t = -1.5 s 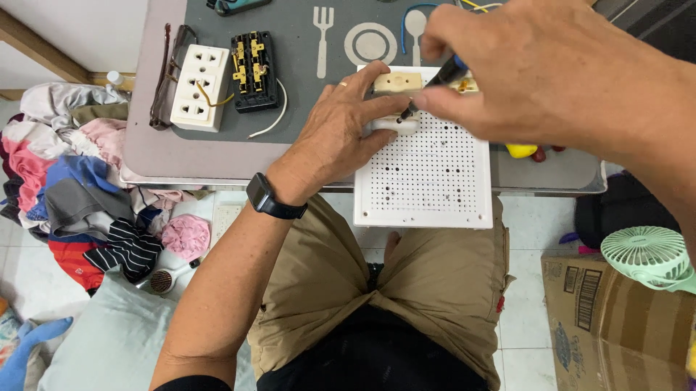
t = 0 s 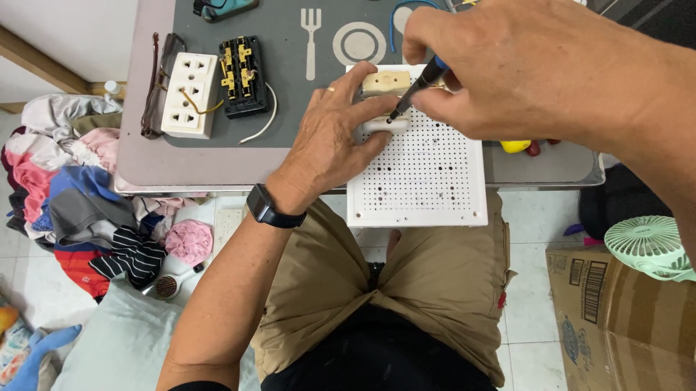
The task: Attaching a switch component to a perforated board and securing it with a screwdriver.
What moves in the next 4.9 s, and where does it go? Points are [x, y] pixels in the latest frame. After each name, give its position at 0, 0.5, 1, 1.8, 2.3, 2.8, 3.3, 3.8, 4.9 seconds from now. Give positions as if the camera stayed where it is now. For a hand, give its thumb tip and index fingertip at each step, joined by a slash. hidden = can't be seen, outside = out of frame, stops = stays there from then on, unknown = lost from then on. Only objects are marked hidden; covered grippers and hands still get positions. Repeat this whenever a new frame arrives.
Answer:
blue and black screwdriver: [423, 80] [412, 84] [416, 86] [427, 76] [437, 50] [440, 45] [423, 73] [424, 48] [409, 53]
left hand: [381, 135]/[397, 102] [394, 132]/[397, 104] [382, 130]/[369, 93] [382, 137]/[369, 92] [383, 136]/[369, 92] [382, 137]/[370, 92] [384, 136]/[372, 95] stops
right hand: [434, 88]/[426, 52] [405, 90]/[421, 66] [413, 96]/[430, 71] [410, 82]/[453, 65] [425, 58]/[444, 49] [429, 46]/[451, 41] [425, 85]/[425, 72] [412, 70]/[421, 56] [392, 73]/[427, 37]

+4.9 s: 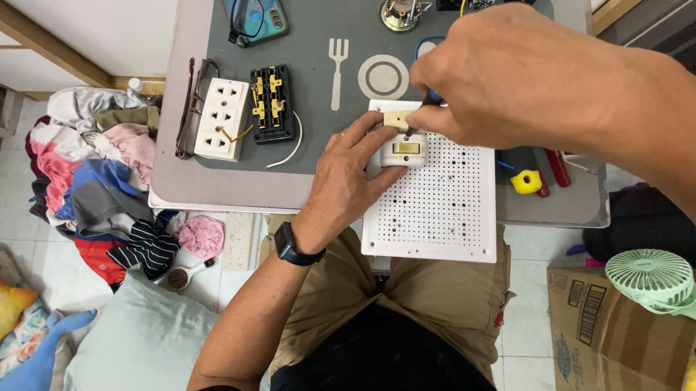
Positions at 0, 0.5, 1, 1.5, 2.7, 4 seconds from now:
blue and black screwdriver: [428, 102] [419, 116] [411, 128] [416, 122] [422, 116] [414, 127]
right hand: [412, 120]/[446, 88] [405, 124]/[435, 108] [413, 113]/[457, 97] [428, 136]/[436, 103] [440, 115]/[435, 102] [412, 113]/[447, 102]

